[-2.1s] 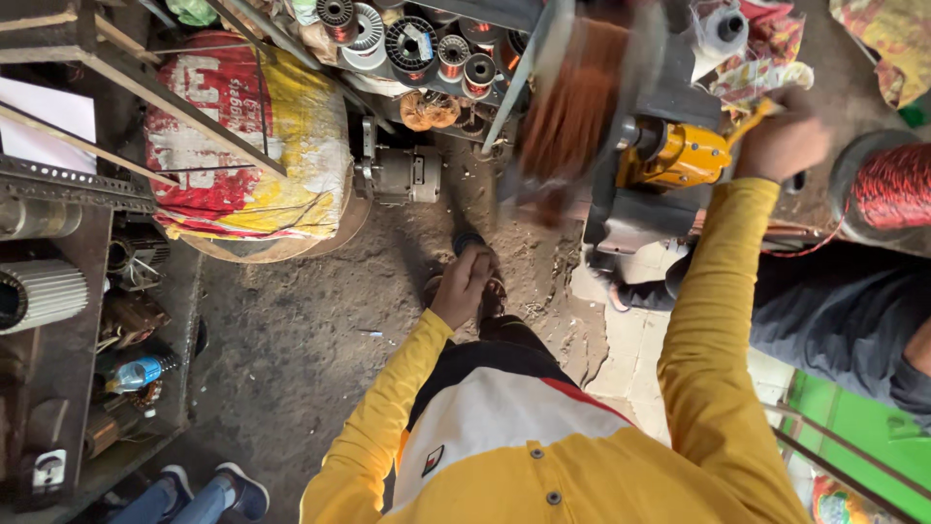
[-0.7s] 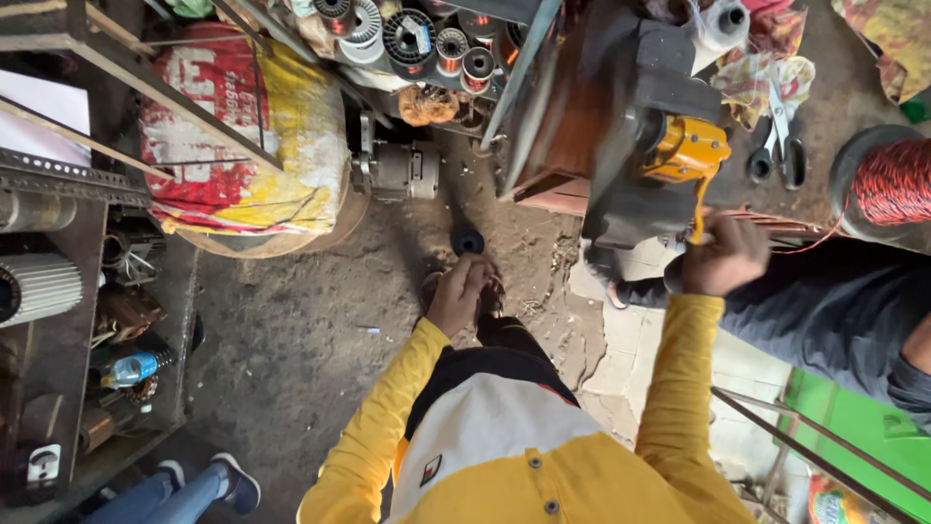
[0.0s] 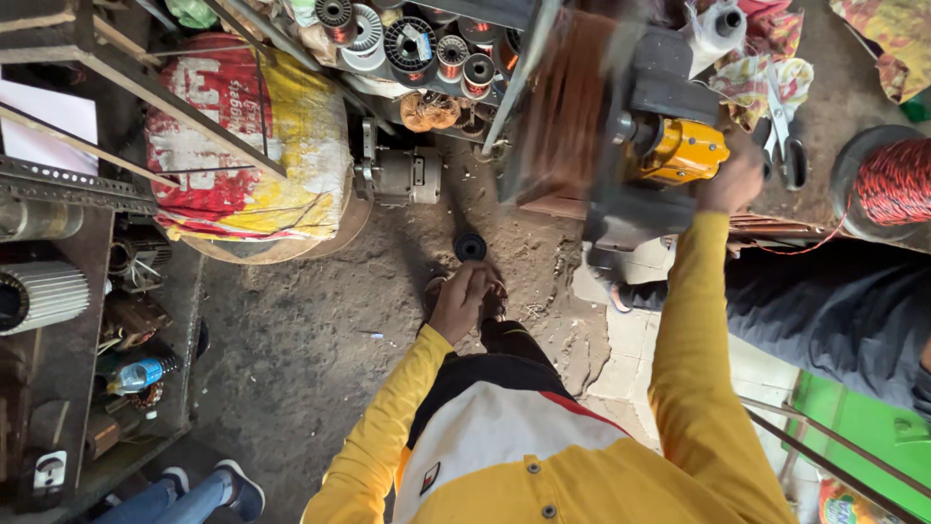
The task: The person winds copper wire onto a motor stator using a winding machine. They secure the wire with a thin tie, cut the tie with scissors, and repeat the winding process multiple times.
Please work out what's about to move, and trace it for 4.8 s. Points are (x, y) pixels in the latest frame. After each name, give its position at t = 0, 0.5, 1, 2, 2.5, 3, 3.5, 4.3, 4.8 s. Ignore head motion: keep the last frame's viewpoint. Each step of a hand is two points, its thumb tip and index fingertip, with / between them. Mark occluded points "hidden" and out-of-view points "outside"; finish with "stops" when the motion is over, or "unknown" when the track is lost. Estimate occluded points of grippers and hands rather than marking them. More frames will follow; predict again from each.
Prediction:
yellow crank handle: (729, 202) (752, 199) hidden hidden (765, 182) (770, 180) (774, 177) (720, 219) (759, 123)
winding former with copper wire coil: (570, 105) (585, 91) (565, 91) (563, 97) (575, 100) (568, 98) (575, 108) (577, 108) (571, 115)
left hand: (483, 273)/(489, 275) (485, 274)/(491, 275) (482, 281)/(487, 281) (483, 277)/(490, 281) (485, 268)/(493, 271) (485, 271)/(492, 273) (495, 263)/(501, 265) stops
right hand: (712, 139)/(723, 139) (791, 192)/(790, 197) (716, 148)/(729, 138) (697, 161)/(709, 161) (809, 163)/(811, 171) (710, 178)/(719, 174) (822, 153)/(823, 169) (744, 214)/(743, 238) (797, 96)/(789, 98)

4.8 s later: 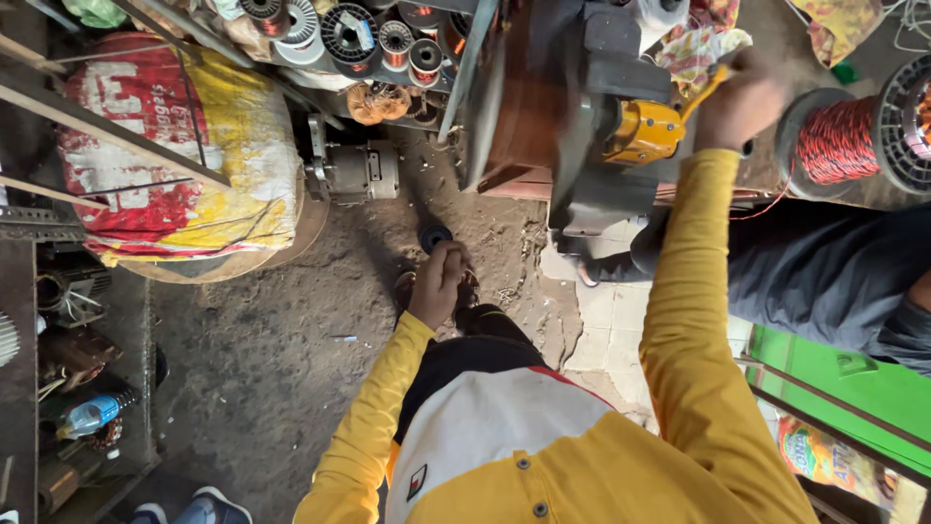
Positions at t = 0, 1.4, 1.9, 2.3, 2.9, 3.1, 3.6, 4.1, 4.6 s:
yellow crank handle: (704, 92) hidden (702, 178) (720, 112) (676, 114) hidden hidden hidden hidden
winding former with copper wire coil: (521, 95) (527, 95) (540, 96) (520, 92) (536, 100) (523, 128) (518, 126) (514, 108) (528, 87)
right hand: (738, 63)/(730, 65) (671, 139)/(671, 146) (750, 162)/(739, 191) (761, 89)/(761, 102) (683, 105)/(688, 113) (667, 119)/(670, 117) (645, 142)/(657, 138) (658, 166)/(661, 169) (641, 200)/(644, 190)

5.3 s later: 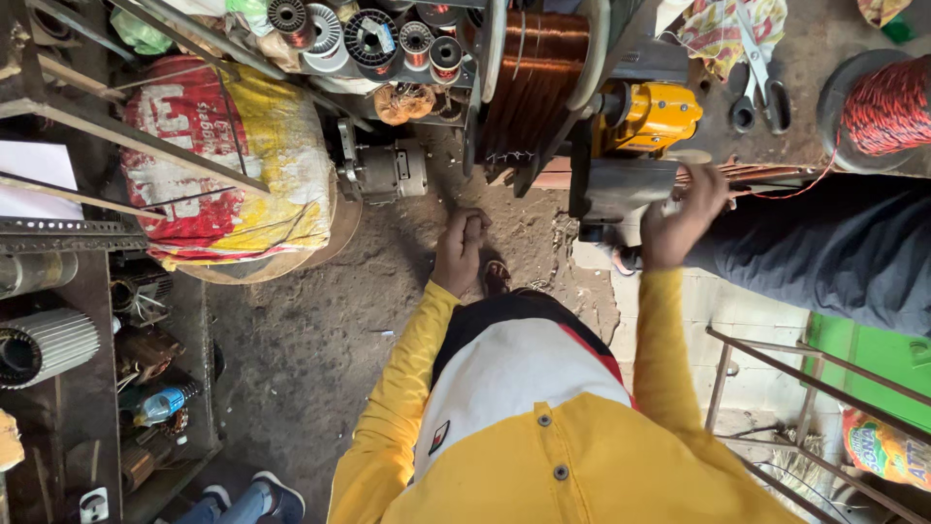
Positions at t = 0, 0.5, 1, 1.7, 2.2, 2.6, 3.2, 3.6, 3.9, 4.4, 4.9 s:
winding former with copper wire coil: (532, 84) (532, 84) (531, 90) (525, 37) (545, 36) (563, 55) stops
thin white tie thread: hidden hidden hidden hidden (688, 20) (649, 38) (622, 56) (593, 75) (561, 95) (529, 91) (539, 90)
left hand: (479, 220)/(485, 221) (486, 253)/(497, 237) (471, 117)/(476, 97) (476, 131)/(468, 129) (480, 132)/(475, 119) (486, 131)/(484, 119) (510, 109)/(510, 95) (524, 112)/(519, 105) (527, 126)/(520, 116) (534, 119)/(525, 109) (534, 112)/(545, 95)
right hand: (663, 195)/(673, 180) (499, 227)/(503, 197) (480, 225)/(478, 214) (645, 245)/(641, 238) (710, 13)/(712, 1) (666, 58)/(651, 48) (805, 45)/(811, 26) (746, 36)/(746, 24) (582, 96)/(576, 77) (548, 93)/(544, 82) (542, 89)/(549, 81)

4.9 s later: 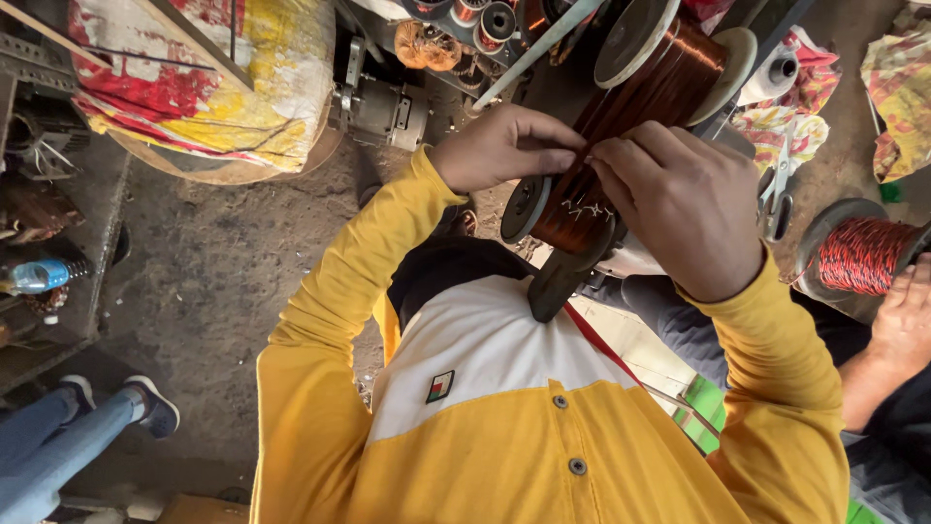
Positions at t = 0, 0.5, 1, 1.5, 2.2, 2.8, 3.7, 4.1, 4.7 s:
thin white tie thread: (588, 151) (635, 155) (584, 146) (589, 147) (579, 156) (585, 161) (607, 165) (608, 164) (585, 163)
left hand: (569, 163)/(585, 147) (570, 151)/(577, 140) (541, 141)/(546, 132) (525, 144)/(542, 110) (533, 164)/(541, 144) (548, 160)/(547, 148) (589, 178)/(591, 158) (600, 173)/(584, 160) (566, 177)/(554, 160)
right hand: (597, 161)/(607, 155) (648, 179)/(665, 153) (618, 182)/(625, 159) (625, 177)/(639, 161) (603, 173)/(616, 155) (605, 177)/(620, 163) (619, 165)/(626, 154) (618, 170)/(627, 154) (610, 172)/(617, 155)

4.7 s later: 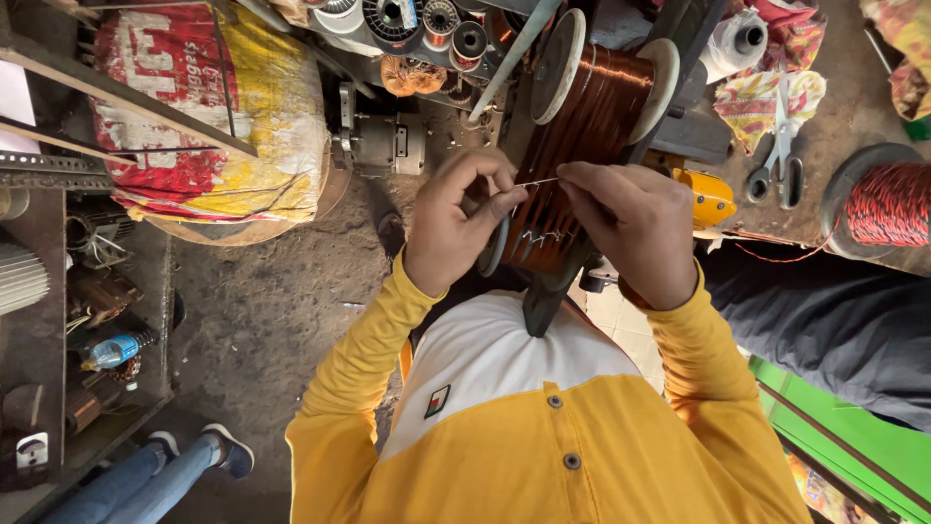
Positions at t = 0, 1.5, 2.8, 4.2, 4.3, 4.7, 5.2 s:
left hand: (526, 196)/(509, 183) (526, 187)/(521, 169) (520, 201)/(527, 177) (522, 202)/(522, 186) (523, 206)/(521, 189) (514, 208)/(516, 191) (529, 204)/(529, 180)
right hand: (565, 186)/(568, 170) (546, 190)/(551, 176) (546, 190)/(548, 173) (548, 188)/(539, 175) (540, 188)/(531, 174) (533, 205)/(535, 182) (558, 200)/(558, 189)

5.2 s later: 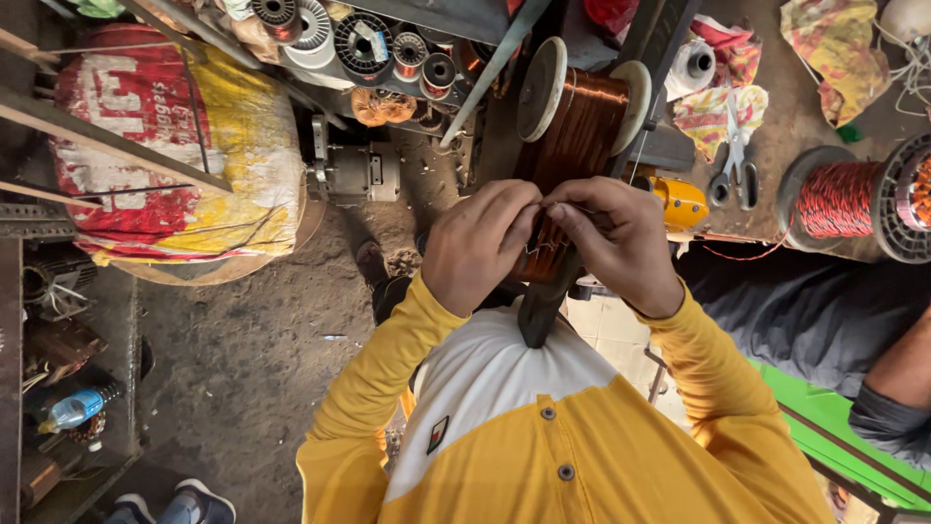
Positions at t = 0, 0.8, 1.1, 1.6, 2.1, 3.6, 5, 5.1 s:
left hand: (530, 213)/(530, 189) (534, 217)/(532, 195) (533, 236)/(538, 206) (526, 215)/(524, 189) (536, 217)/(530, 199) (503, 218)/(489, 198) (488, 212)/(490, 200) (482, 215)/(483, 202)
right hand: (555, 207)/(554, 197) (557, 218)/(557, 212) (557, 220)/(560, 211) (553, 221)/(555, 211) (551, 220)/(553, 213) (560, 221)/(555, 208) (737, 166)/(741, 159) (737, 169)/(761, 159)

